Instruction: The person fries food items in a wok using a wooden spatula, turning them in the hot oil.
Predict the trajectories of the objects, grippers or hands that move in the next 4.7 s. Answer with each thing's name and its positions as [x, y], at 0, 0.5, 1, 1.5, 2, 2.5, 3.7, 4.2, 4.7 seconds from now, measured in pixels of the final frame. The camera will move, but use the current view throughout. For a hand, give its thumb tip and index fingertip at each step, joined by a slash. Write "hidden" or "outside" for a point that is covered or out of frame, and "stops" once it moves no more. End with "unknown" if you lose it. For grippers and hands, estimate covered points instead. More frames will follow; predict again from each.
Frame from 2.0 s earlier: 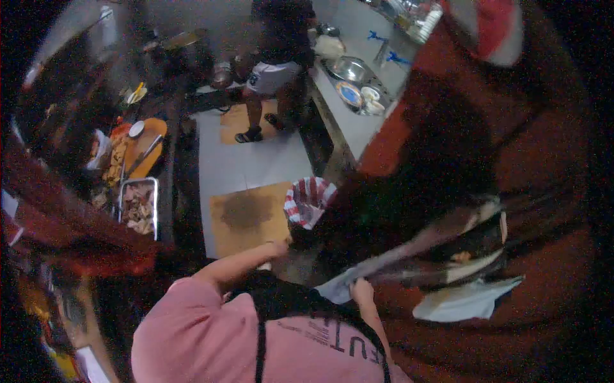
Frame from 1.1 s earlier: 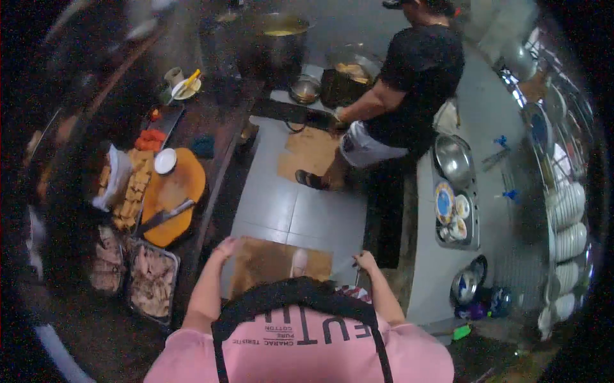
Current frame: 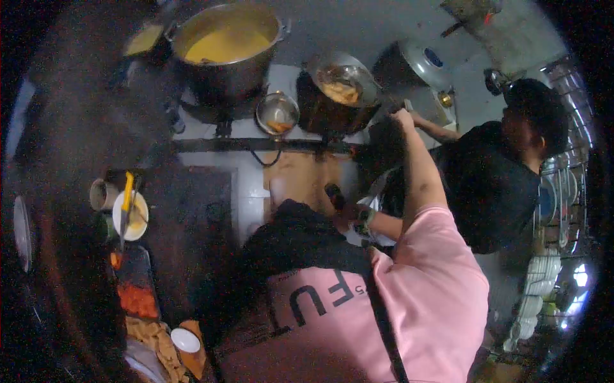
wire skimmer with wooden handle: [369, 93] [371, 84] [365, 94] [367, 90] [369, 82] [388, 85] [403, 99] [401, 89] [404, 105]
left hand: [203, 269]/[208, 272] [227, 225]/[233, 229] [241, 199]/[245, 204] [242, 188]/[245, 193] [258, 168]/[262, 180] [335, 172]/[332, 181] [459, 214]/[442, 216] [471, 225]/[455, 210] [479, 220]/[456, 206]
right hand: [387, 112]/[397, 113] [399, 102]/[404, 102] [383, 123]/[388, 123] [378, 111]/[381, 111] [383, 112]/[385, 104] [405, 112]/[401, 106] [419, 121]/[414, 113] [408, 104]/[409, 103] [411, 113]/[408, 110]

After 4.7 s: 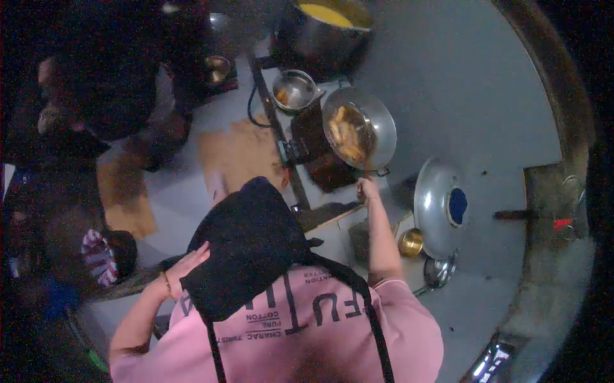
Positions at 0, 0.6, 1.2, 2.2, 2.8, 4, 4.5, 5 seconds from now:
wire skimmer with wooden handle: [365, 161] [365, 160] [383, 153] [366, 158] [381, 141] [366, 164] [389, 148] [363, 158]
left hand: [181, 300]/[207, 250] [196, 309]/[206, 249] [192, 300]/[199, 256] [203, 261]/[208, 243] [206, 270]/[210, 243] [199, 274]/[204, 249] [197, 286]/[202, 249] [194, 289]/[202, 244]
right hand: [360, 178]/[363, 175] [360, 189]/[361, 185] [373, 166]/[372, 168] [355, 200]/[366, 187] [370, 162]/[373, 159] [358, 208]/[362, 200] [376, 168]/[377, 168] [359, 177]/[360, 176]

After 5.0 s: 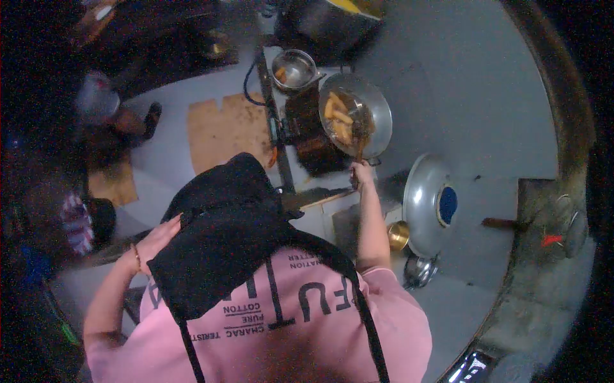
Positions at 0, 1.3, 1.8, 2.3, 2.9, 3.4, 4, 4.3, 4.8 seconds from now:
wire skimmer with wooden handle: [360, 144] [370, 141] [361, 143] [355, 144] [366, 134] [355, 138] [357, 142] [379, 138] [356, 139]
left hand: [169, 271]/[181, 221] [164, 292]/[180, 227] [180, 241]/[192, 214] [171, 239]/[182, 214] [167, 246]/[180, 213] [162, 252]/[177, 213] [160, 260]/[177, 213] [157, 264]/[175, 212] [155, 269]/[176, 211]
right hand: [353, 162]/[355, 162] [367, 153]/[366, 155] [351, 179]/[353, 175] [349, 184]/[350, 178] [358, 147]/[359, 148] [344, 171]/[346, 169] [350, 182]/[353, 179] [363, 159]/[363, 161] [347, 164]/[348, 163]

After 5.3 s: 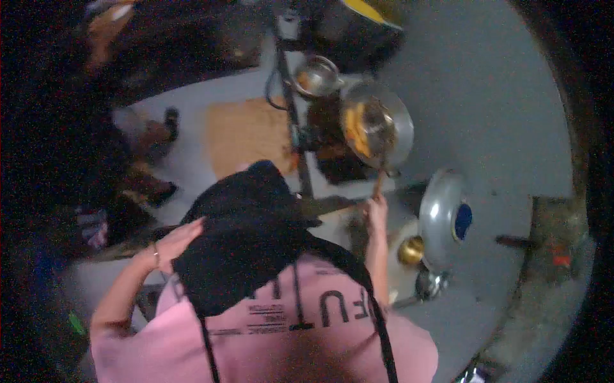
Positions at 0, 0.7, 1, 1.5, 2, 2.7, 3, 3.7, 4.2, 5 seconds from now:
wire skimmer with wooden handle: [384, 161] [395, 143] [371, 151] [377, 158] [375, 156] [374, 149] [368, 150] [380, 148] [375, 146] [375, 142]
left hand: [177, 287]/[202, 225] [182, 281]/[194, 223] [181, 286]/[194, 221] [167, 291]/[187, 233] [171, 273]/[190, 217] [174, 263]/[190, 214] [172, 266]/[186, 219] [161, 276]/[178, 216] [170, 275]/[188, 208] [175, 261]/[193, 213]
right hand: [369, 197]/[374, 190] [377, 155]/[374, 158] [375, 172]/[370, 175] [362, 196]/[370, 188] [366, 190]/[367, 189] [365, 172]/[366, 172] [359, 186]/[361, 178] [376, 166]/[374, 168] [371, 163]/[367, 166] [370, 179]/[372, 180]

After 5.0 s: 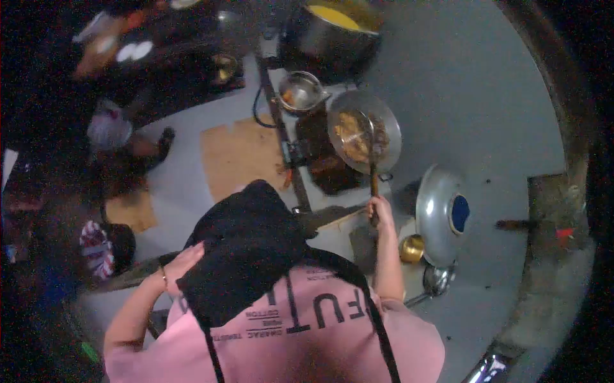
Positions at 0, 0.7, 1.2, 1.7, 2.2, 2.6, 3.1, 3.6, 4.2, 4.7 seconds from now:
wire skimmer with wooden handle: [372, 161] [374, 161] [372, 165] [382, 146] [368, 156] [368, 159] [371, 157] [385, 141] [374, 147] [375, 150]
right hand: [371, 197]/[373, 198] [367, 191]/[368, 187] [367, 207]/[370, 200] [374, 162]/[377, 159] [366, 175]/[367, 172] [365, 187]/[367, 184] [372, 197]/[372, 193] [375, 159]/[377, 157] [368, 177]/[370, 174] [377, 187]/[378, 184]

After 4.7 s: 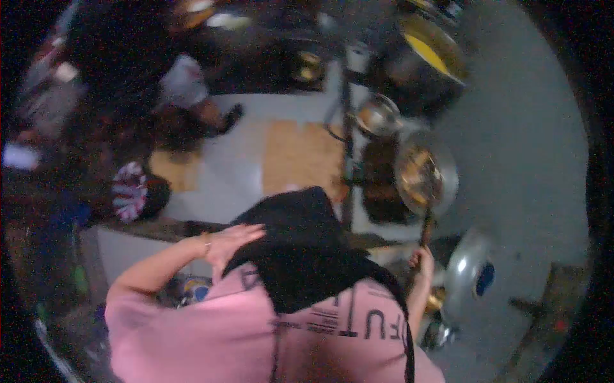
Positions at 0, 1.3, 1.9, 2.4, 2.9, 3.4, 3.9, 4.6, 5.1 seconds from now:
wire skimmer with wooden handle: [429, 209] [434, 204] [431, 204] [426, 199] stops
left hand: [216, 278]/[262, 231] [252, 268]/[286, 226] [250, 276]/[289, 225] [244, 261]/[282, 221] [240, 274]/[282, 219] [251, 262]/[286, 220] [258, 268]/[291, 223] [257, 271]/[286, 226] [247, 264]/[279, 219]
right hand: [418, 247]/[420, 243] [422, 226]/[426, 221] [418, 226]/[422, 222] [409, 223]/[414, 219] [409, 221]/[414, 217] [406, 222]/[414, 214] [407, 222]/[412, 214] [405, 224]/[411, 220] [401, 219]/[406, 215]

